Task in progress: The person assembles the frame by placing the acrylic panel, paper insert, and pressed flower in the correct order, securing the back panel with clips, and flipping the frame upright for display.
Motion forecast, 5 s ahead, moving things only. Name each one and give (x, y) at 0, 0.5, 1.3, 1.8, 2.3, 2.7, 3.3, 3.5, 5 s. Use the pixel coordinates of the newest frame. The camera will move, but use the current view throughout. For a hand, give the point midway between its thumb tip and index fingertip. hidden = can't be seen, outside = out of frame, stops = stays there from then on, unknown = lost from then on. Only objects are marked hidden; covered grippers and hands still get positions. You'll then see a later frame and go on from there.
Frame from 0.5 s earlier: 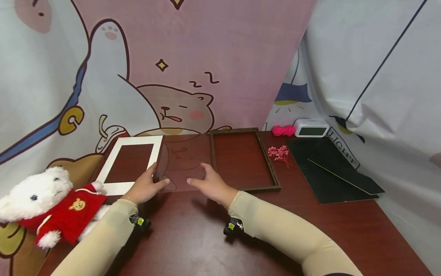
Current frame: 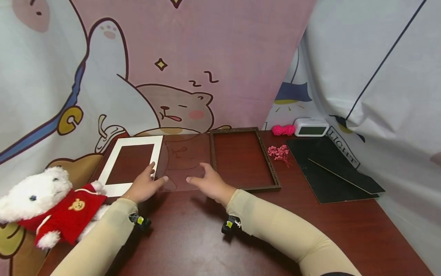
clear acrylic panel: (185, 161) (185, 161) (184, 161) (184, 160) (184, 160) (184, 160) (184, 157) (184, 157) (233, 156)
left hand: (165, 170) (164, 170) (159, 168) (157, 167) (156, 166) (160, 167) (154, 161) (153, 162) (208, 165)
right hand: (198, 171) (198, 172) (199, 172) (199, 172) (200, 171) (201, 169) (212, 163) (214, 162) (263, 164)

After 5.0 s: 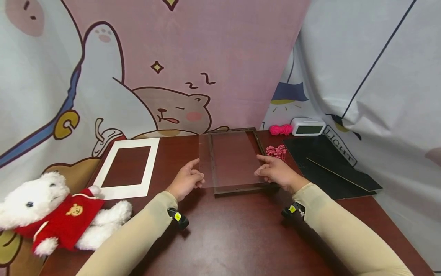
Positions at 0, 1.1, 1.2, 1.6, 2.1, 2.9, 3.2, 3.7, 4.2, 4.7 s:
clear acrylic panel: (232, 157) (239, 156) (239, 156) (239, 157) (240, 160) (229, 162) (222, 163) (214, 163) stops
brown wooden picture frame: (239, 159) (239, 159) (239, 159) (239, 159) (239, 159) (229, 162) (222, 163) (214, 163) stops
left hand: (206, 167) (220, 165) (219, 165) (217, 163) (214, 164) (205, 167) (198, 168) (189, 168) (180, 163) (158, 159)
right hand: (261, 164) (273, 161) (272, 162) (272, 162) (271, 158) (259, 162) (254, 164) (247, 167) (248, 170) (248, 171)

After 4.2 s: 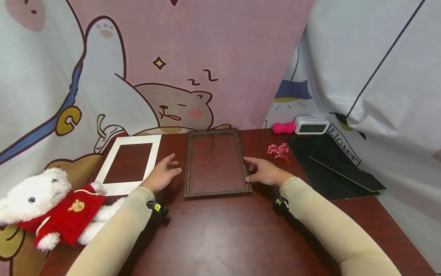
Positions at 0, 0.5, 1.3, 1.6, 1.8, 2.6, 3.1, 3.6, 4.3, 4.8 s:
white paper mat insert: (130, 163) (130, 163) (130, 163) (130, 162) (131, 163) (130, 162) (131, 166) (133, 164) (133, 161) (147, 155)
left hand: (182, 161) (159, 157) (152, 171) (152, 170) (152, 171) (151, 173) (152, 172) (152, 173) (155, 167) (169, 162)

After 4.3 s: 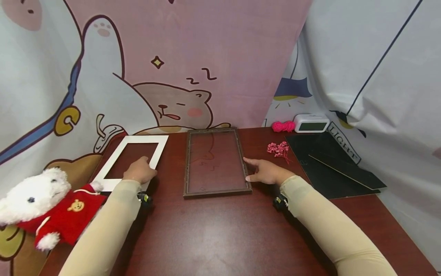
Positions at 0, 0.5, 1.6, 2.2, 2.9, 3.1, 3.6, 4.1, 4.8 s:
white paper mat insert: (132, 161) (146, 154) (194, 152) (209, 151) (212, 152) (213, 155) (215, 155) stops
left hand: (155, 166) (168, 161) (218, 168) (194, 158) (188, 161) (190, 162) (193, 166) (191, 166) (196, 177)
right hand: (249, 169) (249, 169) (227, 154) (241, 149) (242, 157) (244, 158) (246, 159) (246, 161) (256, 158)

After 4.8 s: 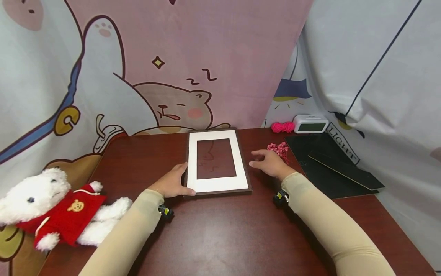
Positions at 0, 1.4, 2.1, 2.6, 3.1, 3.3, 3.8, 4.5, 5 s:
pink pressed flower sprig: (278, 149) (278, 150) (275, 151) (274, 151) (272, 150) (267, 148) (242, 146) (220, 151) (220, 155)
right hand: (256, 158) (293, 159) (291, 163) (293, 162) (290, 163) (285, 162) (261, 159) (239, 160) (239, 160)

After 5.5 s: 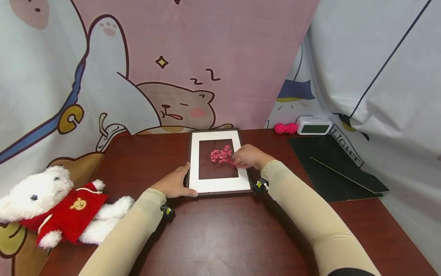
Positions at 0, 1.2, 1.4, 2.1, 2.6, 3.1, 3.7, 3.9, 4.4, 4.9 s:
black back panel with stand: (331, 166) (331, 166) (331, 166) (331, 166) (331, 166) (331, 166) (332, 168) (322, 169) (298, 162) (270, 158)
right hand: (238, 157) (230, 150) (229, 149) (238, 146) (281, 142) (321, 152) (339, 166) (331, 165) (305, 159) (277, 155)

